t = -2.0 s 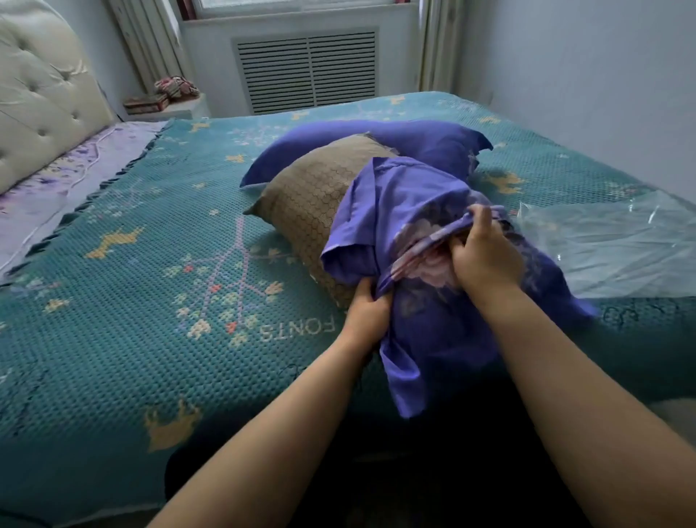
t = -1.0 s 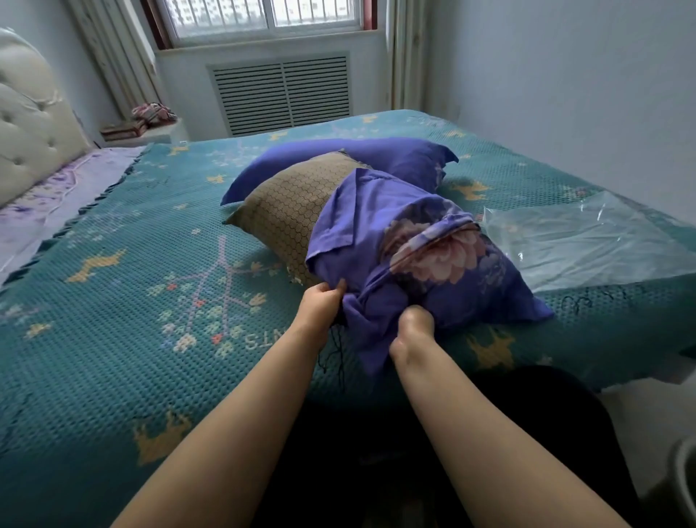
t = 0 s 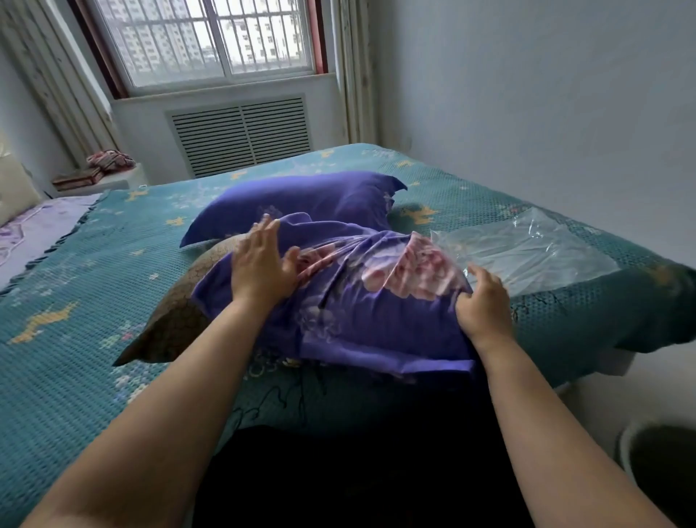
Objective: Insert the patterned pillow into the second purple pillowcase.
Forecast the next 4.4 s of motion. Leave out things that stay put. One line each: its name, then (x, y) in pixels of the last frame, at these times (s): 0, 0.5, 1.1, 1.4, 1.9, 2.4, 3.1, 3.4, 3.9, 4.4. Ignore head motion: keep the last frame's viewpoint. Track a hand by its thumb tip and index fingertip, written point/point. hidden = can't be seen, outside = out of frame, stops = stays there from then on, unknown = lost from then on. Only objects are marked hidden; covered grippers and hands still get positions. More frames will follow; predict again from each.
patterned pillow: (179, 316) (198, 278) (215, 255) (204, 253) (222, 210) (190, 237) (131, 318) (137, 326) (165, 305) (174, 315)
purple floral pillowcase: (348, 288) (376, 330) (365, 330) (366, 327) (334, 320) (332, 314) (319, 301) (327, 315) (340, 319) (347, 294)
left hand: (292, 251)/(275, 221) (353, 239)/(323, 206) (327, 230)/(298, 215) (362, 208)/(329, 221) (201, 225)/(198, 225) (224, 247)/(190, 261) (211, 261)/(204, 257) (197, 283)/(195, 282) (249, 289)/(224, 310) (259, 285)/(241, 290)
right hand: (463, 294)/(471, 269) (418, 288)/(422, 280) (446, 237)/(440, 255) (440, 221)/(441, 235) (487, 224)/(476, 234) (422, 227)/(437, 240) (378, 271)/(406, 258) (405, 284)/(417, 313) (429, 312)/(461, 335) (442, 287)/(447, 293)

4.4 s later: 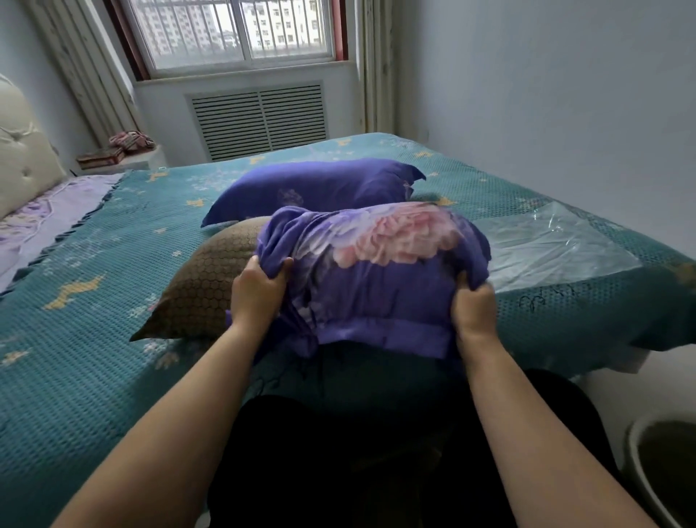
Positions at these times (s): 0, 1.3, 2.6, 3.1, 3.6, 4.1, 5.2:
patterned pillow: (207, 283) (115, 278) (210, 249) (237, 297) (234, 302) (230, 301) (251, 323)
purple floral pillowcase: (370, 272) (392, 243) (413, 282) (401, 337) (398, 337) (409, 333) (392, 306)
left hand: (286, 259)/(267, 264) (252, 118)/(265, 163) (316, 147)/(310, 148) (371, 242)/(349, 236) (366, 249)/(343, 245) (367, 253)/(346, 255) (279, 210)/(264, 225)
right hand: (464, 269)/(467, 276) (486, 199)/(482, 177) (467, 177)/(485, 202) (434, 252)/(444, 249) (395, 259)/(402, 263) (470, 249)/(485, 276) (473, 219)/(475, 234)

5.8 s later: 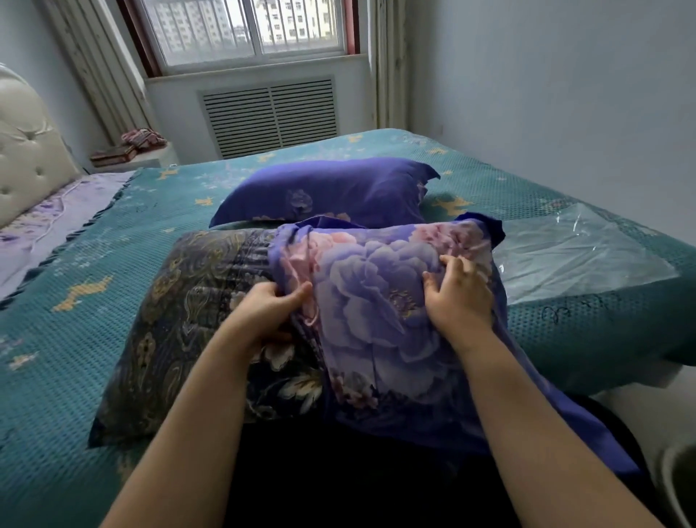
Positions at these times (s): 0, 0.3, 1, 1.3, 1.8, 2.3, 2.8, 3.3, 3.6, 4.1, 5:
patterned pillow: (207, 305) (209, 316) (225, 331) (234, 330) (240, 315) (247, 319) (243, 322) (246, 324) stops
purple floral pillowcase: (397, 327) (392, 332) (406, 329) (410, 309) (421, 307) (423, 310) (413, 313) (415, 318) (410, 317) (413, 313) (413, 320)
left hand: (313, 285)/(308, 305) (321, 353)/(309, 361) (368, 361)/(346, 353) (362, 333)/(358, 333) (350, 305)/(333, 282) (433, 359)/(411, 344) (431, 344)/(408, 339) (427, 358)/(416, 369) (425, 361)/(413, 368) (429, 333)/(417, 352) (431, 344)/(425, 349)
right hand: (426, 275)/(447, 259) (426, 296)/(455, 288) (422, 370)/(435, 376) (360, 337)/(366, 345) (455, 367)/(472, 363) (468, 381)/(483, 385) (419, 391)/(419, 388) (450, 341)/(468, 348) (439, 331)/(459, 342) (412, 355)/(405, 349) (484, 349)/(497, 376)

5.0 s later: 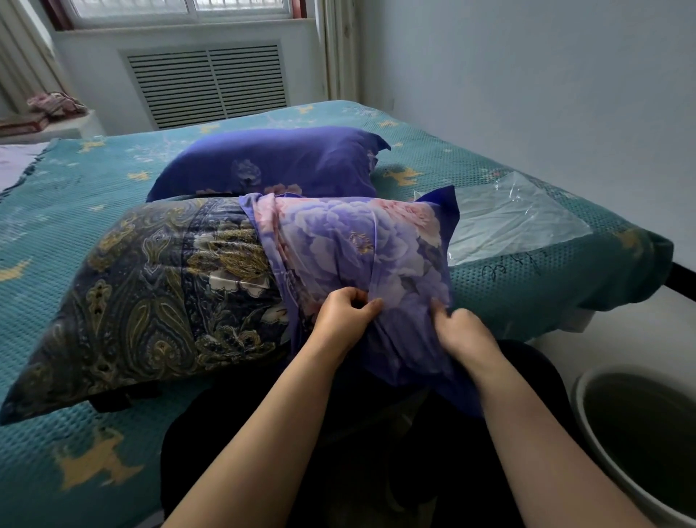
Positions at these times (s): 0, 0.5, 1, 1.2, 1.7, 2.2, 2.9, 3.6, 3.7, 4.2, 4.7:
patterned pillow: (190, 294) (167, 291) (141, 301) (117, 301) (68, 321) (77, 320) (70, 320) (82, 325) (75, 329) (54, 287) outside
purple floral pillowcase: (364, 278) (354, 273) (327, 250) (320, 256) (315, 270) (323, 283) (327, 287) (319, 298) (316, 298) (318, 319) (327, 290)
left hand: (381, 298)/(376, 303) (299, 295)/(268, 298) (235, 296)/(249, 309) (200, 296)/(225, 306) (148, 285)/(151, 306) (221, 210)/(217, 239) (162, 220)/(155, 246) (156, 270)/(157, 279) (143, 288)/(139, 299) (165, 193)/(162, 209) (161, 149)/(169, 154)
right hand: (430, 300)/(443, 325) (412, 286)/(429, 296) (407, 208)/(428, 222) (412, 206)/(430, 225) (439, 218)/(451, 238) (439, 256)/(447, 263) (455, 270)/(468, 289) (296, 191)/(296, 171) (261, 196)/(266, 179) (260, 208)/(284, 217) (242, 170)/(273, 182)

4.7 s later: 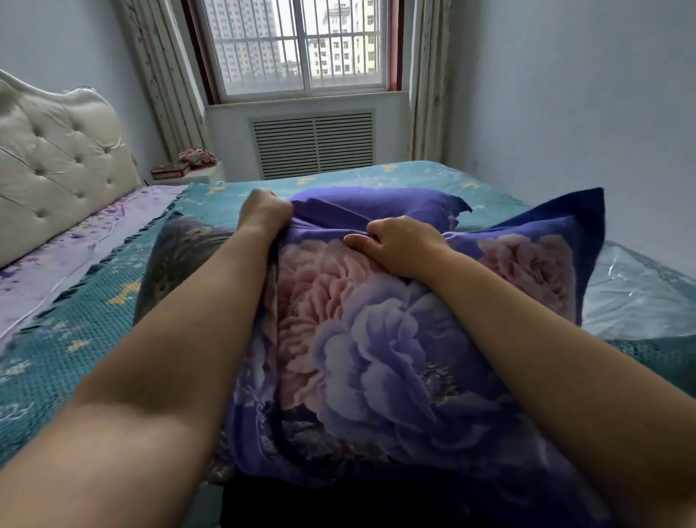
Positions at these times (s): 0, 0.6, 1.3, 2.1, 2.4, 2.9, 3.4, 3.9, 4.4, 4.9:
patterned pillow: (174, 256) (222, 420) (235, 387) (189, 311) (132, 261) (227, 287) (216, 286) (204, 286) (254, 334) (410, 349)
purple floral pillowcase: (402, 348) (414, 347) (417, 343) (403, 302) (388, 287) (396, 321) (380, 325) (365, 297) (341, 263) (332, 262)
left hand: (284, 211)/(287, 214) (289, 271)/(271, 293) (276, 293)/(275, 318) (279, 328)/(265, 341) (237, 260)/(202, 249) (310, 287)/(279, 306) (216, 300)/(210, 293) (215, 325)/(212, 321) (307, 314)/(310, 319) (247, 305)/(275, 306)
right hand: (346, 236)/(367, 245) (237, 394)/(232, 359) (352, 378)/(334, 317) (364, 311)/(360, 303) (378, 234)/(375, 236) (349, 282)/(361, 269) (346, 324)/(366, 269) (362, 265)/(358, 265) (332, 331)/(336, 286) (321, 342)/(330, 302)

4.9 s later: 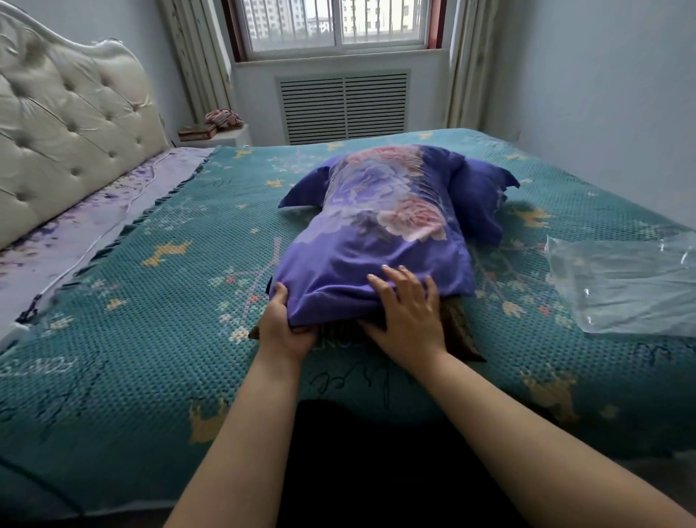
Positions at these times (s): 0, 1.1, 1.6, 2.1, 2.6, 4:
patterned pillow: (457, 332) (419, 332) (256, 332) hidden hidden (258, 330)
purple floral pillowcase: (381, 234) (376, 240) (380, 254) (378, 253) (382, 249) (388, 256)
left hand: (288, 276)/(317, 278) (285, 316)/(288, 312) (292, 327)/(280, 312) (252, 281)/(257, 286) (320, 329)/(293, 291) (333, 342)/(336, 345)
right hand: (364, 319)/(375, 277) (456, 256)/(451, 252) (496, 352)/(506, 325) (379, 367)/(402, 288) (402, 314)/(403, 311) (412, 368)/(398, 365)

